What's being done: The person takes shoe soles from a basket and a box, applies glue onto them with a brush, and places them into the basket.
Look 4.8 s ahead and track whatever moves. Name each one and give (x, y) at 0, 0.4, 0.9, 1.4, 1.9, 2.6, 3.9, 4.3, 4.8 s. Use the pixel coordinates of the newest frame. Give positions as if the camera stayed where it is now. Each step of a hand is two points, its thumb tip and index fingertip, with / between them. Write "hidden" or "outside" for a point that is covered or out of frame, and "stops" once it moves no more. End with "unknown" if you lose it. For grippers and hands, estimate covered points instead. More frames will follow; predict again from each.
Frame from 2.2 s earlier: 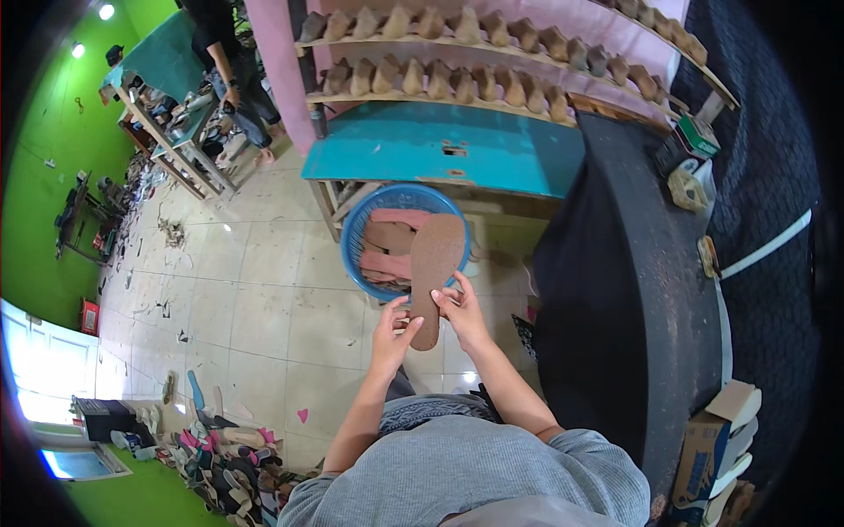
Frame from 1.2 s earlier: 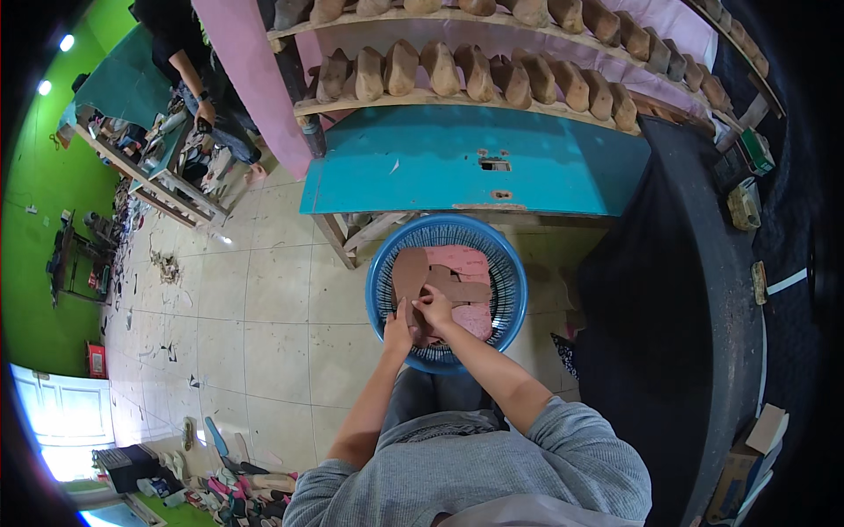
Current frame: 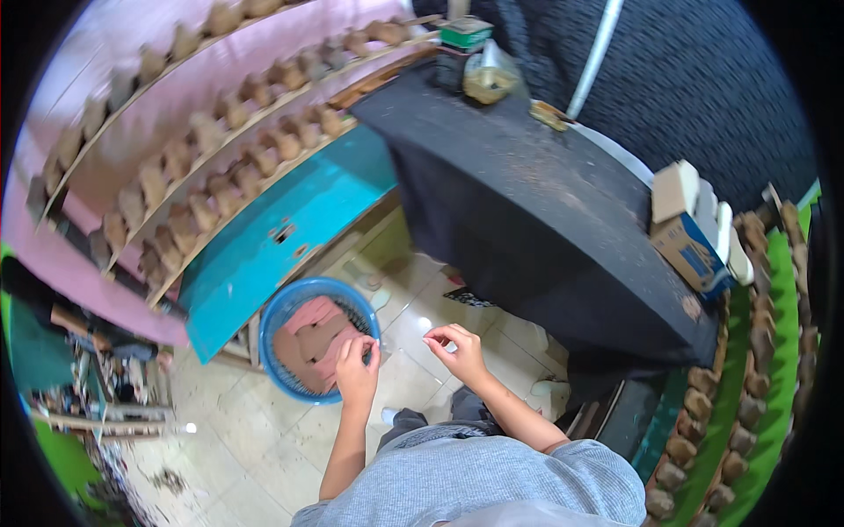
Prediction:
brown shoe sole: hidden hidden hidden hidden hidden hidden (681, 200) (643, 190) (568, 163)
left hand: (377, 345)/(371, 344) (523, 301)/(519, 299) (637, 259)/(636, 255) (699, 239)/(699, 235) (705, 254)/(710, 233) (704, 236)/(706, 221) (662, 170)/(654, 161) (614, 155)/(607, 149) (536, 126)/(529, 125)
right hand: (426, 341)/(429, 337) (572, 318)/(574, 315) (671, 287)/(675, 286) (701, 272)/(706, 273) (718, 275)/(722, 276) (707, 263)/(711, 263) (702, 239)/(719, 227) (636, 224)/(644, 193) (581, 190)/(587, 166)

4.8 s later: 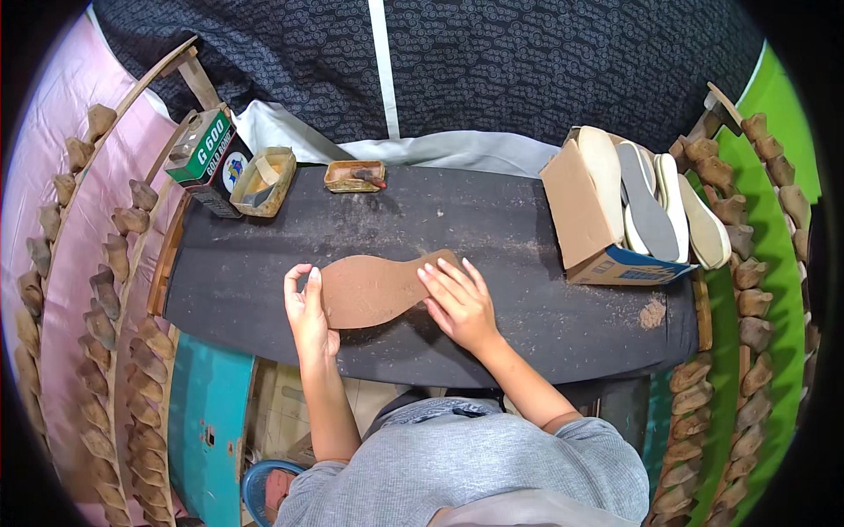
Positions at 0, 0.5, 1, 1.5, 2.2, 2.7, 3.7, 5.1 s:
brown shoe sole: (388, 287) (377, 285) (350, 272) (320, 249) (295, 261) (291, 259) (318, 269) (307, 253)
red-handled glue brush: (365, 177) (365, 177) (365, 177) (365, 177) (372, 176) (360, 171) (301, 259) (309, 294)
left hand: (313, 269)/(308, 265) (306, 266)/(303, 264) (292, 241)/(293, 237) (272, 243)/(309, 217) (259, 253)/(280, 229) (258, 252)/(288, 230) (274, 251)/(312, 233) (277, 242)/(313, 223)
right hand: (429, 304)/(418, 276) (412, 299)/(412, 275) (399, 285)/(385, 242) (346, 306)/(332, 265) (381, 191)/(388, 173) (368, 169)/(363, 159) (318, 288)/(298, 271) (329, 315)/(314, 298)

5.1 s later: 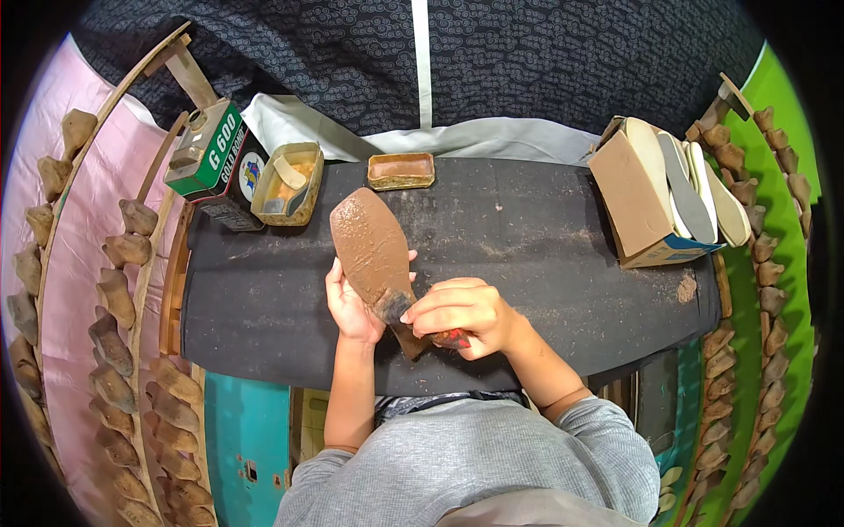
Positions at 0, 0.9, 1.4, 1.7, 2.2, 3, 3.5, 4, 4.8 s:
brown shoe sole: (377, 267) (367, 257) (360, 252) (394, 268) (395, 268) (379, 270) (373, 268) (379, 268) (366, 265)
red-handled glue brush: (422, 324) (431, 320) (426, 330) (450, 279) (456, 267) (442, 273) (435, 258) (442, 245) (414, 314)
left hand: (336, 258)/(379, 231) (315, 253)/(359, 219) (306, 249)/(350, 214) (340, 256)/(389, 231) (341, 256)/(389, 231) (330, 256)/(380, 232) (328, 251)/(377, 229) (331, 244)/(381, 226) (320, 244)/(366, 225)
right hand: (433, 340)/(420, 326) (443, 335)/(421, 327) (445, 341)/(419, 334) (444, 305)/(441, 284) (449, 292)/(446, 275) (440, 292)/(437, 277) (433, 268)/(429, 256) (447, 268)/(440, 251) (424, 318)/(412, 312)

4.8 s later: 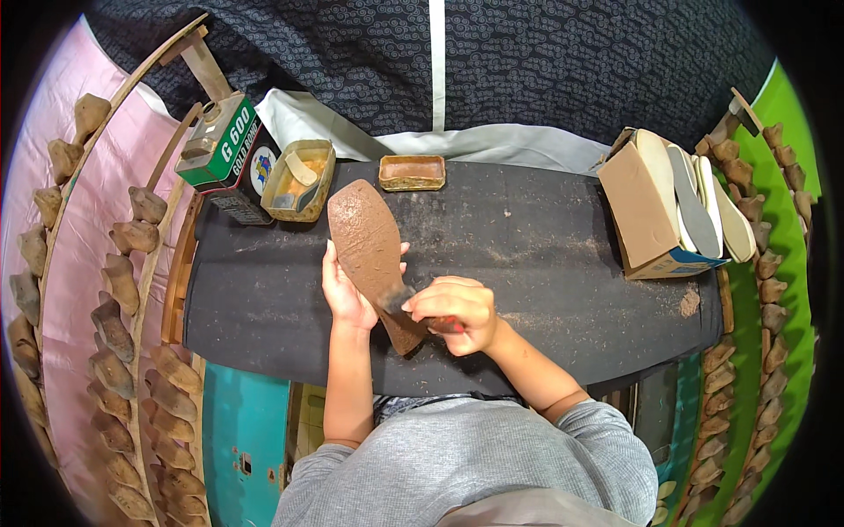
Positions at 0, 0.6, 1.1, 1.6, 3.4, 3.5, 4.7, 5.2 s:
brown shoe sole: (373, 263) (364, 255) (368, 244) (359, 242) (354, 244) (357, 245) (396, 255) (399, 260)
red-handled glue brush: (419, 314) (430, 311) (426, 307) (416, 315) (437, 318) (437, 312) (475, 225) (478, 241)
left hand: (328, 241)/(374, 224) (314, 239)/(348, 210) (316, 242)/(366, 209) (312, 241)/(363, 212) (310, 241)/(356, 215) (314, 241)/(363, 216) (343, 246)/(399, 234) (349, 248)/(405, 239)
right hand: (429, 319)/(417, 312) (439, 319)/(431, 309) (429, 327)/(422, 312) (425, 331)/(408, 323) (449, 325)/(431, 320) (449, 321)/(431, 316) (483, 239)/(475, 225) (478, 256)/(479, 242)

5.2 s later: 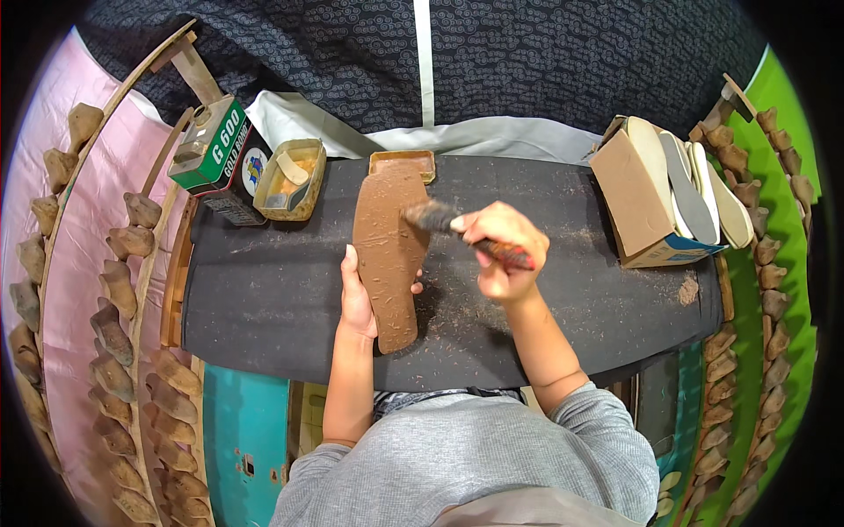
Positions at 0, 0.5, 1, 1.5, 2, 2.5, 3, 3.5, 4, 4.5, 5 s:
brown shoe sole: (390, 254) (386, 250) (393, 256) (340, 234) (335, 227) (335, 233) (385, 255) (367, 264) (360, 274) (363, 267) (375, 277)
red-handled glue brush: (466, 232) (417, 282) (430, 239) (409, 330) (412, 318) (421, 325) (427, 247) (438, 179) (422, 170) stops
left hand: (340, 243)/(396, 234) (335, 239)/(391, 229) (348, 240)/(402, 229) (293, 226)/(344, 205) (285, 227)/(335, 201) (287, 232)/(337, 207) (332, 250)/(380, 229) (324, 261)/(373, 245) (316, 269)/(365, 250) (316, 262)/(371, 247) (366, 282)/(343, 256)
right hand: (467, 247)/(465, 232) (427, 295)/(414, 289) (425, 256)/(420, 240) (415, 339)/(400, 334) (416, 330)/(403, 319) (443, 331)/(417, 327) (432, 260)/(421, 247) (435, 186)/(435, 172) (416, 175)/(420, 166) (418, 235)/(428, 204) (413, 295)/(407, 262)

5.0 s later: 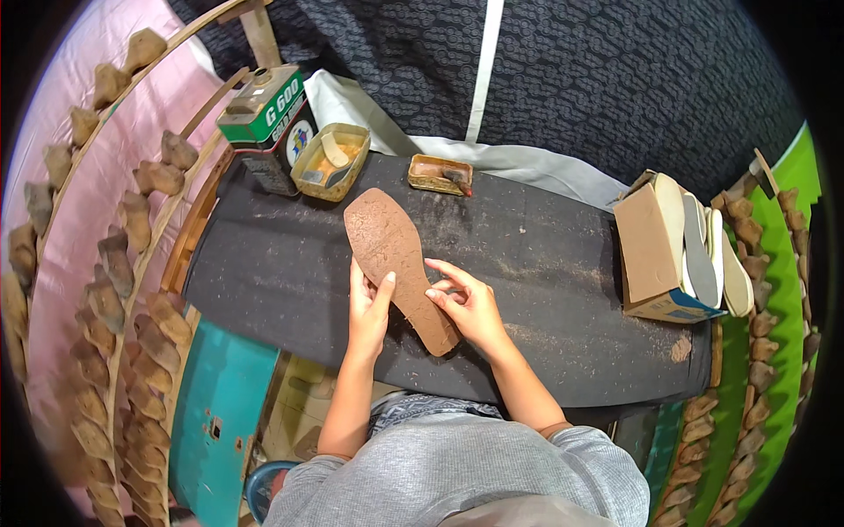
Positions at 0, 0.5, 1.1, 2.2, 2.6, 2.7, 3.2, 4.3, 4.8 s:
brown shoe sole: (397, 269) (420, 322) (363, 492) outside (313, 501) (314, 500) (313, 500) (307, 520) (307, 520)
left hand: (388, 271)/(370, 242) (419, 341)/(365, 317) (376, 507)/(329, 516) outside outside (328, 526)/outside (341, 521)/(319, 522) outside (384, 526)/(382, 523)
right hand: (428, 294)/(429, 262) (459, 348)/(451, 314) (402, 486)/(376, 477) (319, 517)/(313, 509) (288, 473)/(286, 467) (285, 477)/(283, 469) (299, 489)/(283, 475) outside (472, 521)/(481, 518)

